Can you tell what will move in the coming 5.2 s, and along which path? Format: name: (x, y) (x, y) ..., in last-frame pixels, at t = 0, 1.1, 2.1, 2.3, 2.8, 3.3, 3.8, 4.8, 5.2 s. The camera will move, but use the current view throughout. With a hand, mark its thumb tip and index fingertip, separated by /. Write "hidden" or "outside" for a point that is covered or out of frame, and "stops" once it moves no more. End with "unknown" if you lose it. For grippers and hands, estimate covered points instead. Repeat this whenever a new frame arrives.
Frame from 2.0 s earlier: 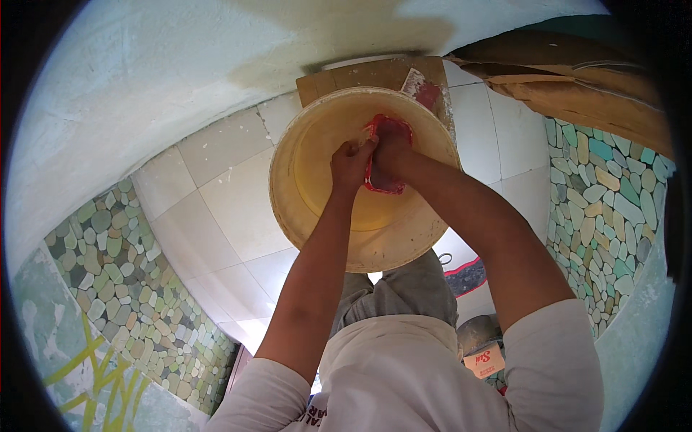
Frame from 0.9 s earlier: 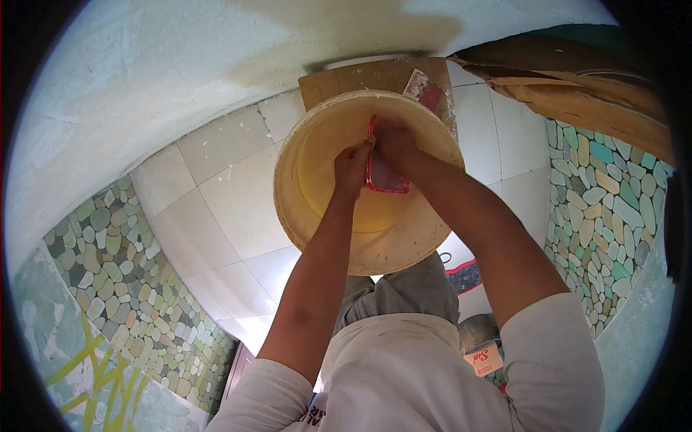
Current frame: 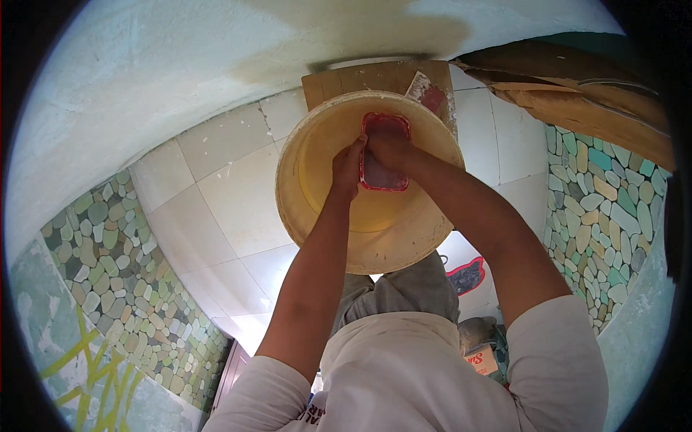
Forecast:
red plastic container: (385, 152) (365, 145) (326, 170) (327, 177) (339, 182) (352, 195) (364, 232) (378, 287) (372, 315)
left hand: (361, 135)/(368, 145) (368, 181)/(344, 136) (277, 195)/(289, 148) (282, 201)/(285, 149) (304, 213)/(258, 148) (354, 248)/(246, 171) (385, 340)/(243, 208) (406, 407)/(212, 244) (399, 424)/(190, 271)
right hand: (370, 146)/(366, 148) (408, 171)/(406, 171) (459, 176)/(447, 164) (467, 190)/(455, 185) (421, 236)/(410, 226) (389, 217)/(391, 208) (357, 219)/(355, 206) (346, 227)/(339, 209) (327, 240)/(309, 215)

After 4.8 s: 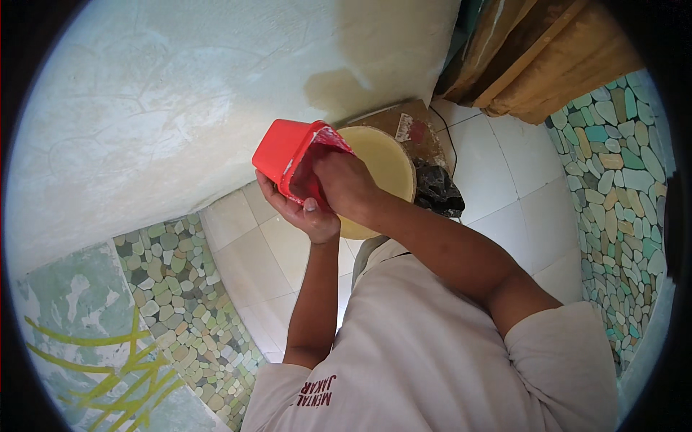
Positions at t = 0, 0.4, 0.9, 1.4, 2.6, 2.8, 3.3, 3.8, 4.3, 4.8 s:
red plastic container: (299, 161) (296, 165) (293, 166) hidden (292, 173) (293, 172) (294, 173) stops
right hand: (320, 182)/(320, 178) (310, 185)/(305, 178) (318, 187)/(318, 181) (309, 186)/(306, 183) (316, 189)/(317, 186) stops

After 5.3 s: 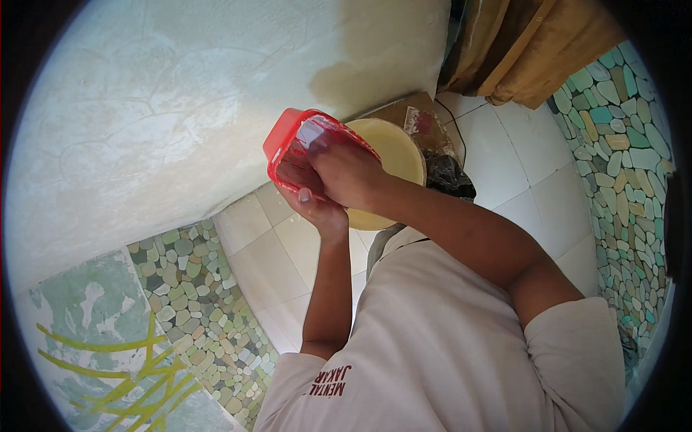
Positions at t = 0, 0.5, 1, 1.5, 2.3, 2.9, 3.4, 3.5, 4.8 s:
red plastic container: (317, 154) (318, 149) (326, 142) (334, 143) (331, 146) (326, 151) (326, 153) (316, 150) (321, 151)
left hand: (295, 193)/(286, 154) (285, 168)/(287, 146) (325, 160)/(282, 149) (305, 159)/(290, 137) (290, 170)/(295, 135) (283, 178)/(295, 140) (288, 187)/(289, 144) (280, 185)/(286, 146) (288, 192)/(278, 143)
right hand: (320, 176)/(315, 169) (322, 175)/(325, 176) (326, 141)/(332, 137) (309, 141)/(309, 141) (308, 145)/(309, 145) (304, 150)/(303, 147) (302, 159)/(304, 155) (301, 167)/(300, 162) (308, 165)/(308, 160)

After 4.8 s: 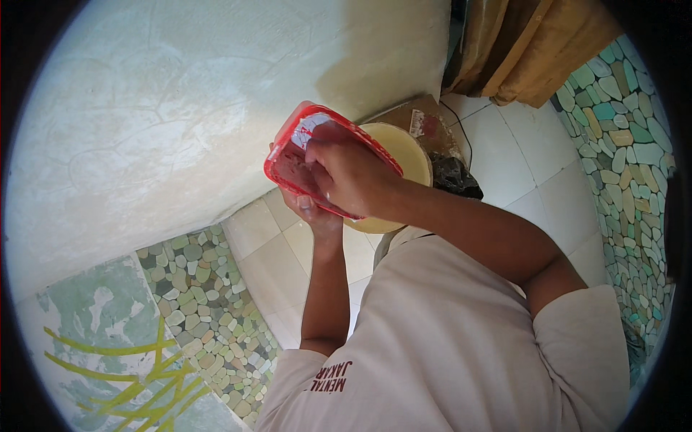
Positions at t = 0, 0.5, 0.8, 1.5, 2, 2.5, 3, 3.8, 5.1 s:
red plastic container: (329, 158) (323, 159) (322, 161) (319, 160) (319, 161) (315, 163) (315, 163) (310, 170) (301, 177)
left hand: (297, 198)/(286, 150) (291, 199)/(294, 157) (286, 201)/(289, 157) (282, 204)/(284, 157) (289, 205)/(276, 158) (290, 216)/(265, 166) (294, 215)/(266, 164) (301, 222)/(262, 172) (341, 227)/(244, 190)
right hand: (316, 171)/(316, 166) (312, 181)/(310, 176) (321, 186)/(321, 179) (319, 187)/(318, 178) (320, 183)/(321, 178) (315, 195)/(317, 191) (309, 195)/(306, 188) (317, 203)/(310, 194) (327, 196)/(323, 187)

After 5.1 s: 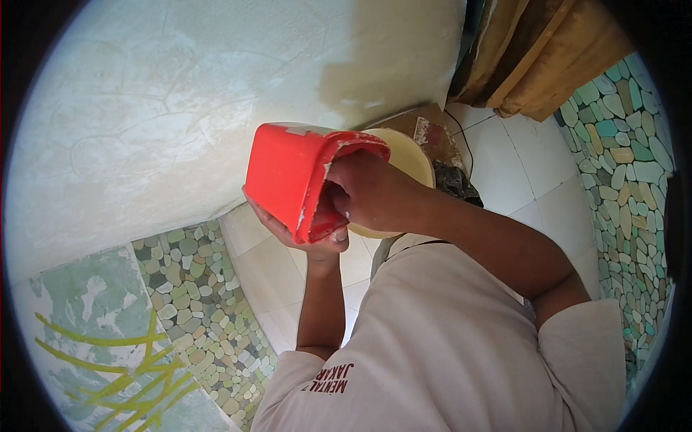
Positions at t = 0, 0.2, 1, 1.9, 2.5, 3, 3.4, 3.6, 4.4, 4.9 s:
red plastic container: (310, 178) (312, 176) (378, 177) (382, 193) (388, 175) (379, 184) (391, 183) (389, 185) (385, 180) (381, 172)
left hand: (348, 231)/(250, 188) (339, 228)/(254, 182) (362, 157)/(334, 142) (365, 154)/(376, 148) (400, 133)/(405, 147) (387, 158)/(409, 143) (398, 137)/(390, 156) (404, 135)/(384, 154) (408, 137)/(396, 147) (366, 152)/(379, 129)
right hand: (335, 199)/(330, 190) (337, 198)/(332, 190) (382, 169)/(381, 165) (407, 157)/(404, 156) (419, 165)/(419, 166) (420, 174)/(420, 176) (425, 171)/(426, 172) (412, 158)/(411, 159) (423, 165)/(423, 168) (418, 136)/(414, 132)

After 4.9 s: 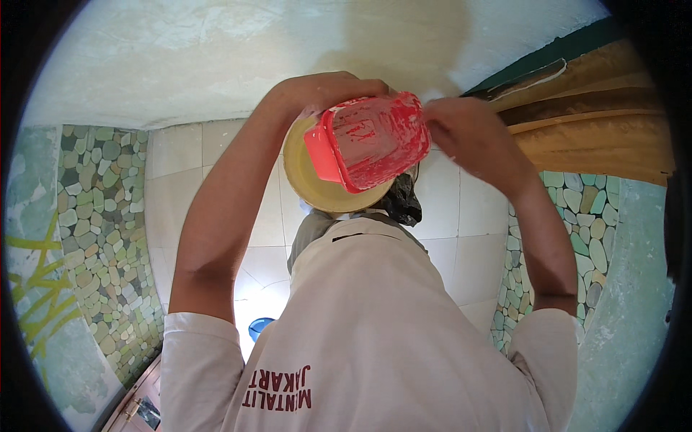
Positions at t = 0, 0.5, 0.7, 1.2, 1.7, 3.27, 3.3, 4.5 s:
red plastic container: (368, 141) (377, 127) (383, 120) (345, 97) (316, 107) (359, 99) (360, 100) (333, 79)
left hand: (369, 116)/(385, 104) (385, 90)/(391, 93) (383, 87)/(378, 88) (308, 106)/(319, 75) (277, 148)/(280, 92) (344, 138)/(291, 61) (345, 141)/(291, 62) (299, 116)/(264, 46)
right hand: (433, 128)/(431, 123) (414, 99)/(411, 94) (405, 93)/(404, 88) (342, 115)/(343, 115) (332, 165)/(342, 157) (342, 117)/(347, 112) (340, 114)/(346, 108) (316, 99)/(320, 96)

